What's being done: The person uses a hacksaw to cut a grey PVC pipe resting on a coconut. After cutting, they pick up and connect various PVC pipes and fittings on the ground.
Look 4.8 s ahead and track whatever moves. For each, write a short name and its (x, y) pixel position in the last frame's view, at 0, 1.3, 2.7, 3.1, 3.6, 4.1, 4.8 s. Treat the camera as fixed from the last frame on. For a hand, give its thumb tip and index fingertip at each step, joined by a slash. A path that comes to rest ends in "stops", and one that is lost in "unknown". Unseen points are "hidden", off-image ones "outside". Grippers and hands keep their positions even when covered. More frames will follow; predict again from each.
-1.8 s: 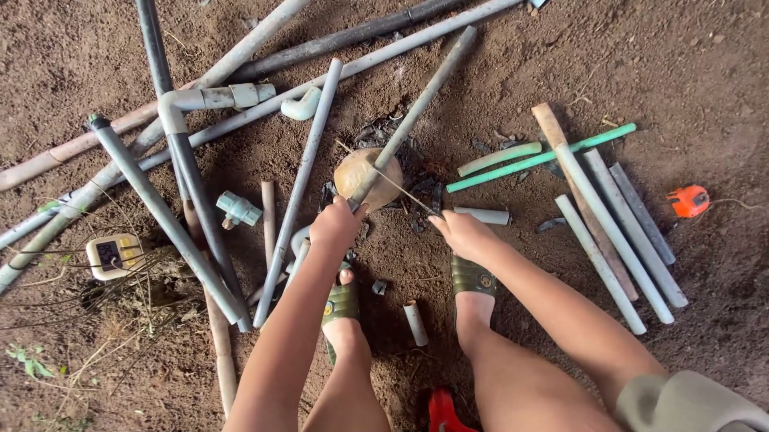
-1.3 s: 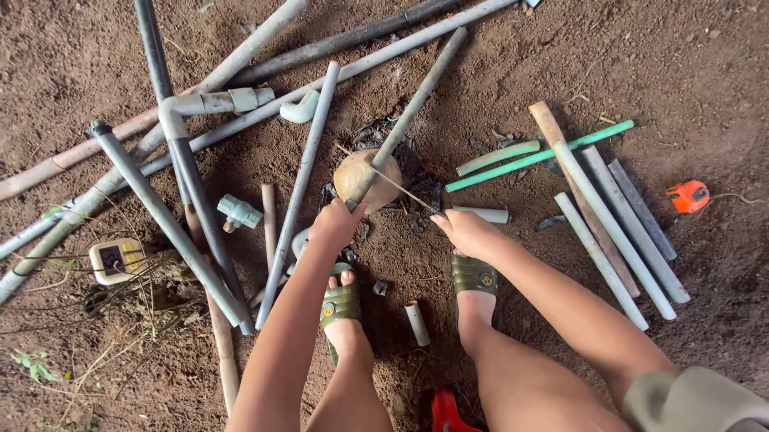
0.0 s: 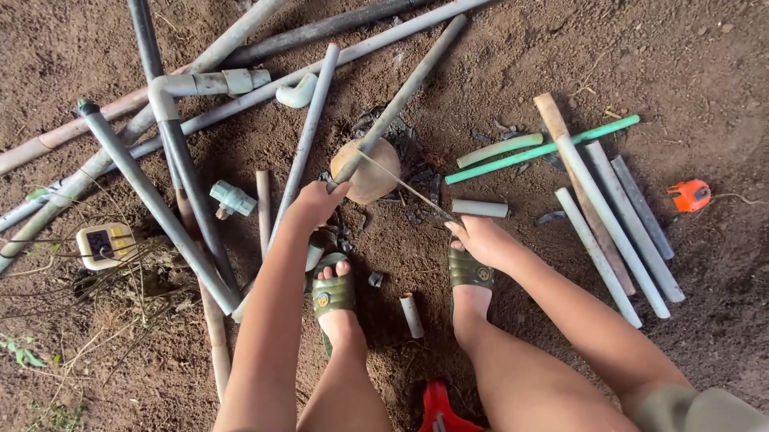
hacksaw blade with black taped handle: (413, 192) (418, 194) (408, 197) (408, 197) (383, 174) (406, 192) (405, 191)
long grey-green PVC pipe: (356, 160) (361, 161) (375, 164) (371, 167) stops
left hand: (343, 182)/(333, 202) (357, 187)/(332, 202) (358, 198)/(334, 208) stops
right hand: (449, 226)/(459, 240) (451, 232)/(457, 247) (443, 228)/(447, 248) (443, 217)/(442, 250) (422, 204)/(428, 232) (434, 214)/(441, 229) (437, 212)/(442, 228)

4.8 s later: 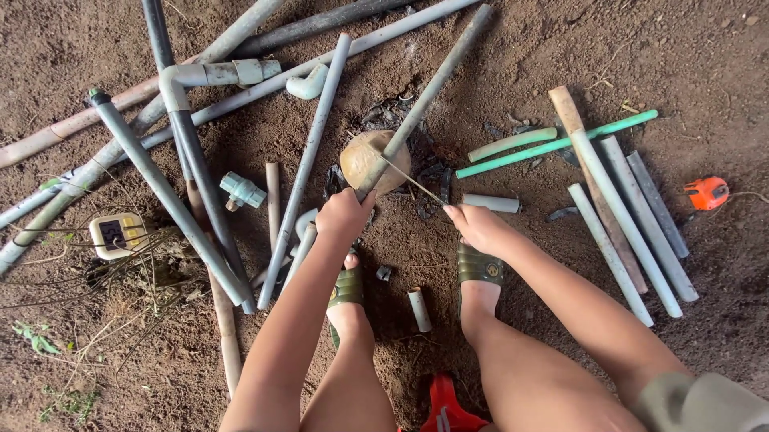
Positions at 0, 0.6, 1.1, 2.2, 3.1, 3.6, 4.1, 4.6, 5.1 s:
hacksaw blade with black taped handle: (418, 186) (417, 183) (426, 188) (416, 184) (444, 200) (439, 199) (436, 198) (429, 189) (436, 194)
long grey-green PVC pipe: (382, 163) (383, 164) (369, 178) (381, 168) (379, 167) (378, 167) (379, 168) (375, 176) (374, 176)
right hand: (450, 208)/(455, 224) (445, 204)/(453, 228) (462, 212)/(469, 236) (443, 210)/(452, 206) (491, 234)/(499, 231) (478, 234)/(483, 233) (473, 230)/(479, 228) (463, 218)/(468, 227) (470, 224)/(479, 223)

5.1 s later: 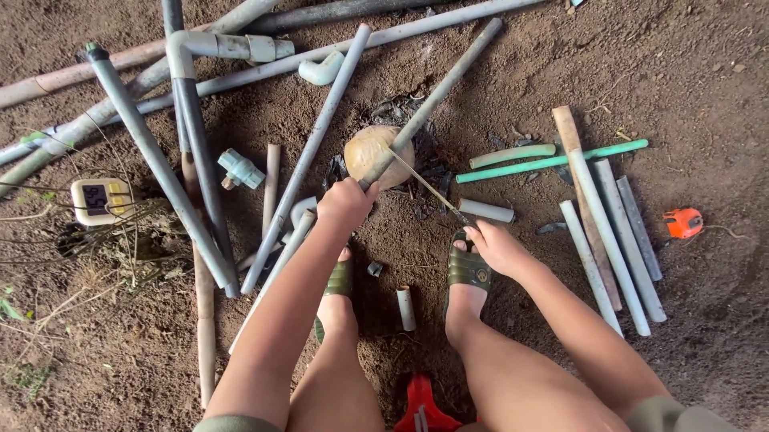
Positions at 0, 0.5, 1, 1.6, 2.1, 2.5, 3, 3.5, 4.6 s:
hacksaw blade with black taped handle: (437, 194) (431, 192) (430, 196) (424, 194) (428, 192) (423, 186) (425, 191) (421, 189) (437, 203)
long grey-green PVC pipe: (377, 169) (381, 157) (380, 159) (368, 155) (368, 160) (374, 160) stops
left hand: (377, 183)/(355, 200) (371, 177)/(354, 200) (370, 176)/(355, 200) (363, 178)/(337, 190) (361, 179)/(338, 191) (367, 180)/(345, 194) (371, 181)/(351, 201) stops
right hand: (468, 227)/(474, 227) (466, 224)/(472, 230) (455, 237)/(461, 246) (460, 233)/(466, 233) (471, 232)/(475, 246) (467, 219)/(470, 232) (457, 226)/(460, 238) (453, 220)/(454, 229) (479, 243)/(483, 248)

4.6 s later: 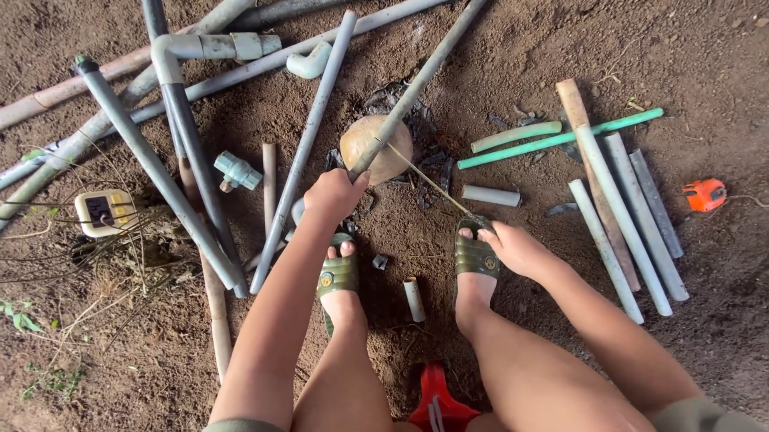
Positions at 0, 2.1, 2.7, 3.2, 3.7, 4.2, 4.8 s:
hacksaw blade with black taped handle: (440, 191) (532, 156) stops
long grey-green PVC pipe: (373, 150) (318, 155) stops
medium pale grey PVC pipe: (624, 220) (624, 220) (617, 215) (617, 210) (547, 208) (513, 216) (516, 221)
right hand: (482, 231)/(487, 235) (586, 211)/(597, 199) (608, 215)/(616, 212) (606, 208)/(616, 197) (531, 217)/(537, 197) (512, 228)/(516, 209) (510, 231)/(517, 213)

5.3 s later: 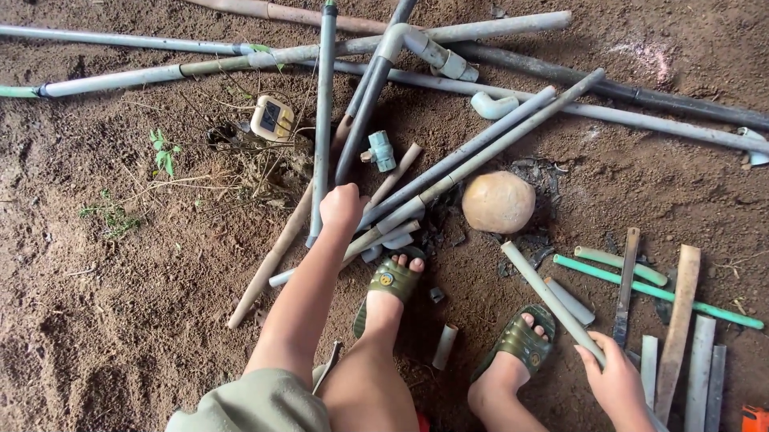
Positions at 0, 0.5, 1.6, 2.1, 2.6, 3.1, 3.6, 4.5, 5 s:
blue-grey PVC pipe: (451, 162) (452, 161) (424, 112) (411, 106) (405, 113) (408, 115) stops
medium pale grey PVC pipe: (585, 340) (581, 340) (532, 335) (527, 337) (525, 339) (517, 341) stops
left hand: (365, 198)/(354, 204) (366, 223)/(362, 213) (432, 137)/(451, 156) (430, 143)/(448, 156) (425, 143)/(442, 155) (429, 140)/(444, 152) stops
right hand: (578, 349)/(589, 338) (577, 352)/(588, 337) (535, 360)/(547, 341) (528, 361)/(538, 342) (525, 361)/(534, 343) (520, 363)/(528, 345) (526, 361)/(525, 344) (526, 361)/(533, 342) (521, 363)/(526, 345)

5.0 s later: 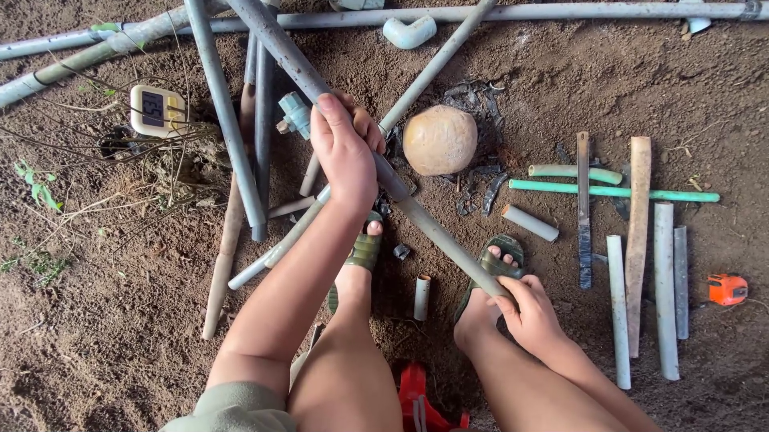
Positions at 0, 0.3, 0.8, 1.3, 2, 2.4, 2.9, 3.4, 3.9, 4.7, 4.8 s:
blue-grey PVC pipe: (302, 74) (305, 75) (303, 73) (302, 75) (308, 77) (307, 78) (305, 79) (304, 80) (306, 78) (290, 45) (288, 49)
medium pale grey PVC pipe: (487, 280) (487, 281) (489, 281) (487, 280) (488, 281) (488, 281) (488, 281) (488, 278) (488, 282) (484, 240) (483, 243)
left hand: (323, 101)/(351, 101) (324, 100)/(352, 100) (319, 96)/(350, 97) (319, 99)/(349, 97) (323, 98)/(352, 99) (324, 100)/(352, 102) (323, 101)/(351, 106) (322, 102)/(350, 104) (324, 99)/(351, 102) (297, 53)/(330, 62) (295, 60)/(328, 67)
right hand: (496, 298)/(497, 279) (494, 296)/(490, 277) (496, 296)/(493, 277) (496, 296)/(494, 278) (498, 294)/(494, 281) (498, 293)/(494, 280) (498, 294)/(494, 282) (500, 293)/(497, 280) (497, 294)/(494, 282) (511, 267)/(509, 249) (509, 270)/(506, 250)

